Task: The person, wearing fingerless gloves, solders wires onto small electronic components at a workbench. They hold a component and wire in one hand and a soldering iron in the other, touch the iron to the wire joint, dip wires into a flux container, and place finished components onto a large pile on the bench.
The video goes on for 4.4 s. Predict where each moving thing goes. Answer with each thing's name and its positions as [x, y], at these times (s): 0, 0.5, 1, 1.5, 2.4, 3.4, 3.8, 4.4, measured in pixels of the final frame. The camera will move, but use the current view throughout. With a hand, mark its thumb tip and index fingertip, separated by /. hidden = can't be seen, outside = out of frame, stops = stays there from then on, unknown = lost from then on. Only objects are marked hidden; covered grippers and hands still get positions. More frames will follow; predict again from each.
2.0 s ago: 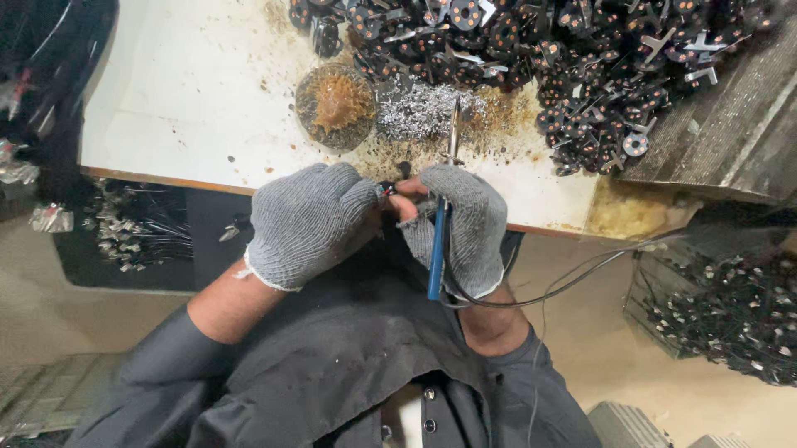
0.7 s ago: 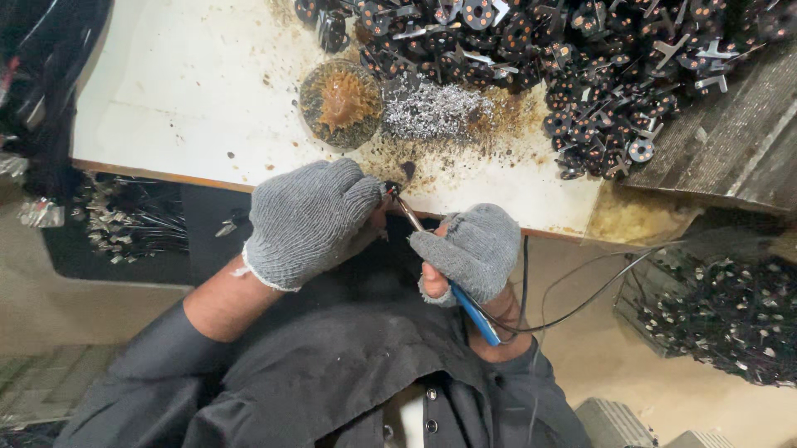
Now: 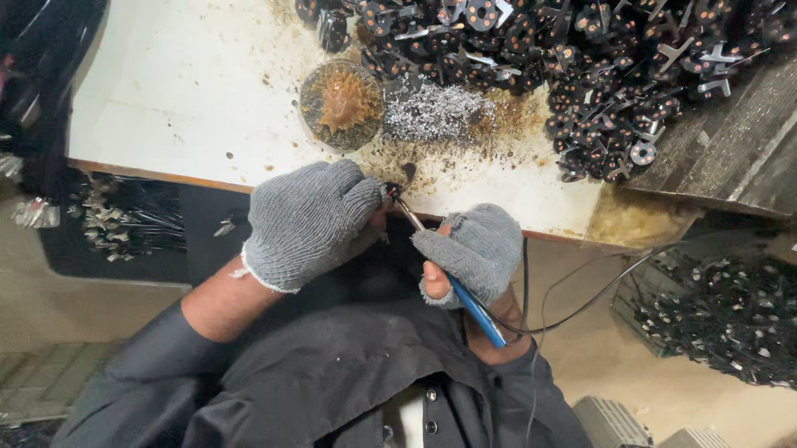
blue-handled soldering iron: [450, 273] [455, 271] [479, 223] [459, 208] [487, 224] [456, 269] [455, 270] [464, 254]
left hand: [379, 221]/[372, 202] [381, 218]/[376, 199] [379, 222]/[368, 203] [378, 213]/[370, 202] [379, 209]/[365, 204] [384, 214]/[358, 206] [384, 209]/[359, 208] [380, 205]/[363, 203]
right hand: [422, 262]/[420, 243] [431, 255]/[429, 235] [434, 215]/[449, 193] [408, 201]/[428, 183] [434, 229]/[465, 202] [429, 255]/[430, 236] [428, 253]/[427, 235] [433, 245]/[441, 222]

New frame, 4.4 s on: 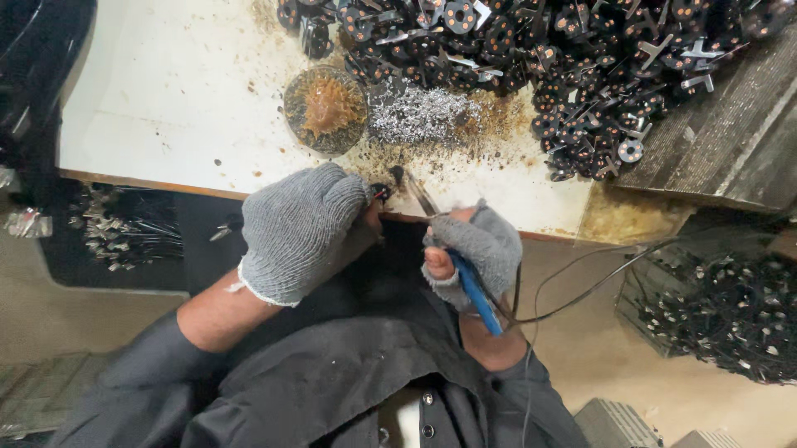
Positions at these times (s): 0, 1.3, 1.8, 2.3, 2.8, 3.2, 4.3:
blue-handled soldering iron: [455, 255] [441, 276] [439, 276] [442, 273] [490, 249] [459, 221] [623, 144]
right hand: [423, 246]/[431, 223] [404, 272]/[414, 237] [411, 261]/[411, 238] [413, 259]/[416, 239] [463, 247]/[480, 213] [408, 217]/[445, 196] [546, 117]/[636, 100]

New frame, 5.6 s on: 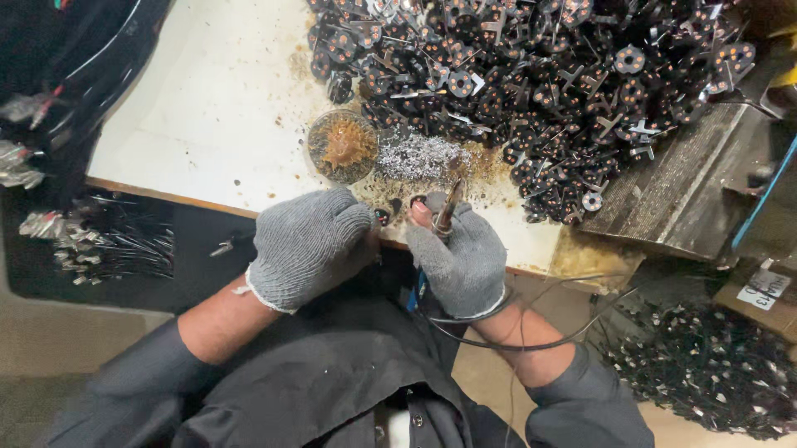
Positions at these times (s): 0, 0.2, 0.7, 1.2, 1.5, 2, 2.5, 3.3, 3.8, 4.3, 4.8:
blue-handled soldering iron: [433, 245] [433, 249] [459, 258] [442, 254] [452, 253] [439, 238] [437, 243] [473, 270] [473, 278] [473, 274] [465, 282]
round black component with attached cable: [380, 217] [379, 214] [376, 216] [389, 231] [378, 229] outside outside hidden hidden hidden hidden
round black component with copper contacts: [418, 202] [418, 201] [415, 208] [415, 208] [415, 208] [405, 196] [399, 208] [394, 214] stops
black cable with red and green wires: hidden hidden hidden hidden hidden hidden [136, 27] [354, 254] [386, 267] [364, 286] [365, 270]
left hand: [374, 229]/[356, 231] [376, 226]/[354, 232] [373, 229]/[357, 231] [363, 245]/[361, 230] [261, 289]/[275, 245] [464, 85]/[524, 23] [174, 109]/[150, 120] [318, 269]/[312, 247] [371, 280]/[363, 264] [372, 320]/[336, 291] [374, 276]/[374, 264]
right hand: [418, 236]/[406, 212] [415, 241]/[418, 242] [394, 235]/[416, 214] [379, 253]/[399, 217] [386, 252]/[411, 214] [427, 205]/[419, 188] [398, 218]/[410, 200] [417, 258]/[473, 233] [400, 263]/[409, 253] [391, 282]/[427, 260] [399, 275]/[407, 269]

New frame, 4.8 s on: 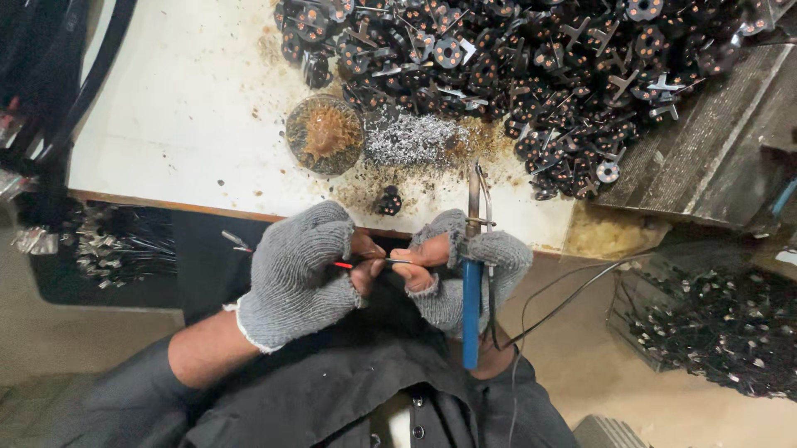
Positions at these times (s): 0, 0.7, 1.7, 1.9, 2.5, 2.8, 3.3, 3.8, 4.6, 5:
blue-handled soldering iron: [472, 266] [465, 228] [448, 242] [420, 224] [434, 268] [436, 275] [433, 286] [421, 287] stops
black cable with red and green wires: [364, 261] [239, 172] [329, 254] [315, 255] [343, 242] [347, 243] [353, 240] stops
left hand: [372, 269]/[371, 255] [289, 169]/[269, 174] [350, 233]/[337, 232] [347, 238]/[335, 231] [367, 233]/[350, 222] [364, 233]/[338, 228] [365, 226]/[341, 226] [370, 233]/[356, 222] [371, 227]/[348, 222] [368, 237]/[349, 225]
right hand: [401, 264]/[410, 257] [411, 217]/[431, 213] [389, 221]/[408, 198] [370, 212]/[400, 198] [399, 293]/[418, 231] [399, 285]/[412, 241] [405, 273]/[405, 254] [396, 281]/[399, 265] [391, 283]/[392, 269] [393, 282]/[396, 258]

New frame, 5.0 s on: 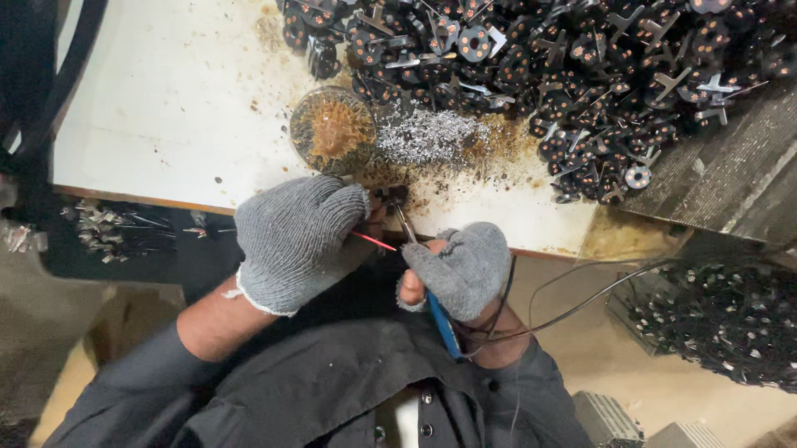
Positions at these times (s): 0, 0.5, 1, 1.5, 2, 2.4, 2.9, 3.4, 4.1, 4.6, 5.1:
blue-handled soldering iron: [428, 283] [431, 282] [471, 263] [457, 229] [456, 239] [455, 260] [460, 258] [467, 264] [474, 261] [467, 280] [480, 244]
round black component with copper contacts: [394, 198] [394, 198] [394, 198] [388, 204] [392, 203] [388, 232] [393, 220] [394, 202] [397, 201] [356, 232] [260, 17]
black cable with red and green wires: [365, 235] [365, 233] [367, 235] [369, 238] [369, 242] [378, 256] [371, 241] [361, 251] [376, 239] [343, 258] [252, 117]
left hand: [376, 232]/[356, 220] [376, 225]/[358, 216] [377, 239]/[358, 220] [377, 239]/[360, 218] [374, 242]/[359, 219] [364, 272]/[357, 245] [359, 271]/[362, 249] [368, 271]/[369, 241] [371, 264]/[371, 251] [359, 272]/[337, 277] [306, 149]/[276, 137]
right hand: [399, 277]/[403, 253] [408, 268]/[406, 250] [428, 255]/[443, 227] [403, 216]/[422, 202] [380, 245]/[444, 225] [393, 240]/[399, 242] [390, 246]/[408, 250] [393, 255]/[406, 252] [399, 250]/[412, 248] [402, 250]/[433, 241] [422, 208]/[438, 213]

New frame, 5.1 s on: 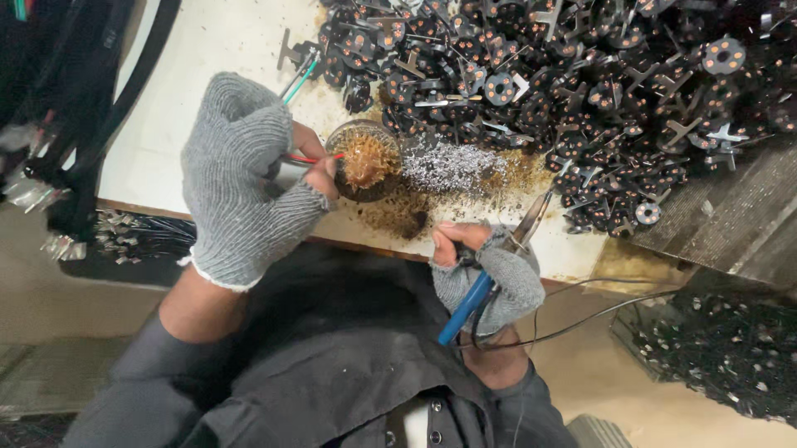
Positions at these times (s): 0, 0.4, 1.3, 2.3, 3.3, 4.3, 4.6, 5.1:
blue-handled soldering iron: [493, 270] [487, 267] [446, 268] [443, 262] [451, 313] [437, 307] [453, 309] [447, 310]
round black component with copper contacts: [303, 56] [304, 68] [400, 236] [394, 233] stops
black cable with red and green wires: [286, 143] [289, 145] [376, 232] [382, 232] stops
left hand: [334, 174]/[307, 163] [331, 161]/[307, 164] [373, 259]/[359, 251] [386, 246]/[364, 246] [386, 247]/[368, 241] stops
right hand: [438, 232]/[454, 238] [433, 235]/[468, 247] [408, 239]/[410, 232] [397, 247]/[410, 230] [421, 299]/[425, 277] [415, 292]/[413, 281] [426, 289]/[427, 277] [422, 295]/[423, 283]

